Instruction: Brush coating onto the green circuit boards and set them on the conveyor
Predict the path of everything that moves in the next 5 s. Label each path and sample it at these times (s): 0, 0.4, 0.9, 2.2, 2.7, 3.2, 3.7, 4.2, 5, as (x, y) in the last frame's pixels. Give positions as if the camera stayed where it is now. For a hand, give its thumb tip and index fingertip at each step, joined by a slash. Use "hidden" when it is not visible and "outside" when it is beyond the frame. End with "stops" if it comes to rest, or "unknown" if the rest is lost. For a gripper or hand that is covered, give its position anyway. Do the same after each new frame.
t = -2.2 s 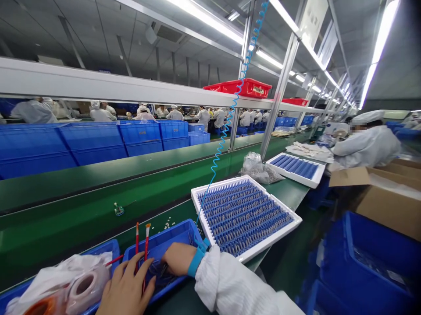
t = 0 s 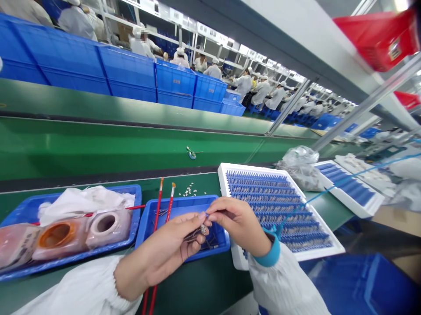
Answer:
green circuit board with wires: hidden hidden hidden (37, 149) (37, 149) (37, 149) (107, 146) (134, 139) (193, 180)
handful of metal springs: (197, 231) (189, 224) (185, 216) (190, 229) (187, 260) (92, 176) hidden hidden hidden
small metal spring: (208, 214) (241, 167) (239, 172) hidden hidden hidden hidden hidden hidden
small metal spring: hidden hidden hidden hidden (197, 235) (228, 219) (236, 274) (276, 237) (349, 253)
left hand: (205, 216)/(209, 224) (194, 207)/(197, 218) (191, 209)/(194, 206) (206, 207)/(199, 229) (205, 247)/(194, 265) (109, 161)/(107, 167) (124, 147)/(121, 144) (146, 144)/(140, 143) (213, 171)/(212, 176)
right hand: (207, 211)/(205, 218) (235, 164)/(238, 164) (233, 172)/(236, 169) (198, 216)/(196, 221) (208, 233)/(203, 243) (230, 217)/(227, 219) (240, 268)/(231, 268) (285, 244)/(272, 236) (361, 259)/(334, 247)

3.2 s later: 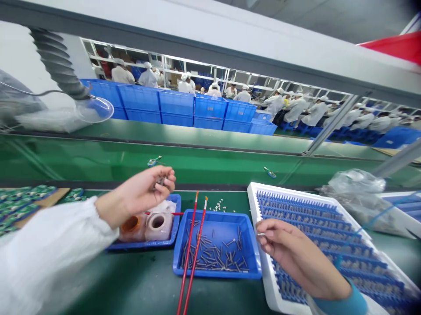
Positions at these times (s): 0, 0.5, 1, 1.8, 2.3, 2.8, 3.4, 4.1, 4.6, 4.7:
green circuit board with wires: (152, 162) (163, 161) (180, 156) (224, 195) stops
handful of metal springs: (160, 182) hidden hidden hidden (263, 219) (261, 201) (264, 193) (276, 202) stops
small metal spring: (261, 234) (270, 291) (320, 270) outside (361, 231) (278, 190) (274, 193) hidden hidden hidden
left hand: (169, 172)/(170, 176) (173, 162)/(171, 159) (188, 160)/(184, 159) (245, 188)/(244, 193) (276, 216)/(287, 217) (273, 198)/(272, 197) (275, 190)/(277, 190) (284, 201)/(291, 200) (284, 203)/(293, 202) (287, 204)/(295, 203)
right hand: (263, 232)/(259, 234) (274, 283)/(264, 286) (331, 279)/(315, 270) outside (359, 229)/(346, 229) (273, 189)/(277, 190) (270, 192)/(273, 193) (281, 208)/(286, 205) (288, 212)/(289, 209) (294, 204)/(295, 202)

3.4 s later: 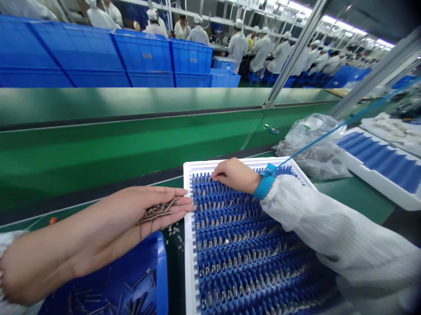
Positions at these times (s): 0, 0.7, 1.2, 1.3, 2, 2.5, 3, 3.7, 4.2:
handful of metal springs: (158, 212) (184, 223) (187, 226) (188, 224) (184, 226) (185, 219) (183, 220) stops
small metal spring: hidden hidden (205, 222) (213, 211) (223, 177) (223, 180) hidden hidden hidden
left hand: (186, 195)/(192, 191) (204, 210)/(211, 211) (204, 214)/(211, 219) (207, 215)/(216, 216) (201, 208)/(208, 215) (202, 203)/(206, 212) (199, 206)/(204, 214) stops
right hand: (207, 178)/(212, 177) (202, 220)/(202, 222) (212, 225)/(208, 227) (219, 212)/(215, 216) (220, 177)/(222, 177) (224, 179)/(223, 179) (218, 179)/(214, 184) (221, 178)/(216, 183) (222, 180)/(219, 185)

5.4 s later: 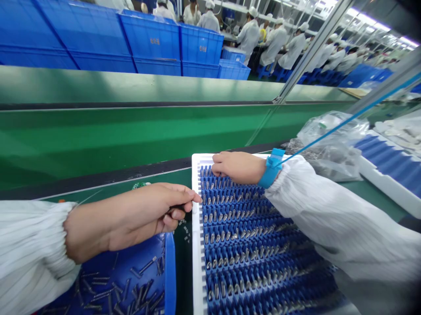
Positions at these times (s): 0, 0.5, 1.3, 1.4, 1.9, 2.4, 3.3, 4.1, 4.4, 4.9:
handful of metal springs: (177, 208) (170, 207) (174, 205) (174, 204) (188, 196) (187, 202) (191, 201) (196, 195) (195, 193) (194, 192)
left hand: (193, 198)/(198, 205) (193, 200)/(200, 199) (192, 197)/(201, 197) (193, 195)/(200, 200) (193, 189)/(199, 195) (197, 189)/(204, 194) (202, 189)/(213, 196) (199, 187)/(207, 191) (198, 187)/(208, 189) (202, 189)/(207, 193)
right hand: (224, 171)/(218, 176) (230, 163)/(227, 167) (222, 171)/(225, 170) (223, 171)/(227, 171) (202, 187)/(201, 180) (229, 307)/(229, 310) (191, 272)/(195, 274) (235, 158)/(233, 159) (220, 162)/(226, 161) (220, 166)/(225, 165)

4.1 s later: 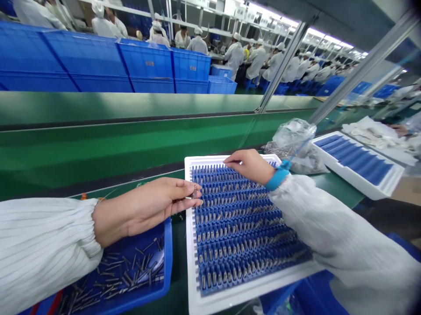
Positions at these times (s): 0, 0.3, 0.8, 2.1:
right hand: (226, 163)/(225, 164) (214, 167)/(219, 167) (214, 171)/(218, 170) (200, 176)/(205, 175)

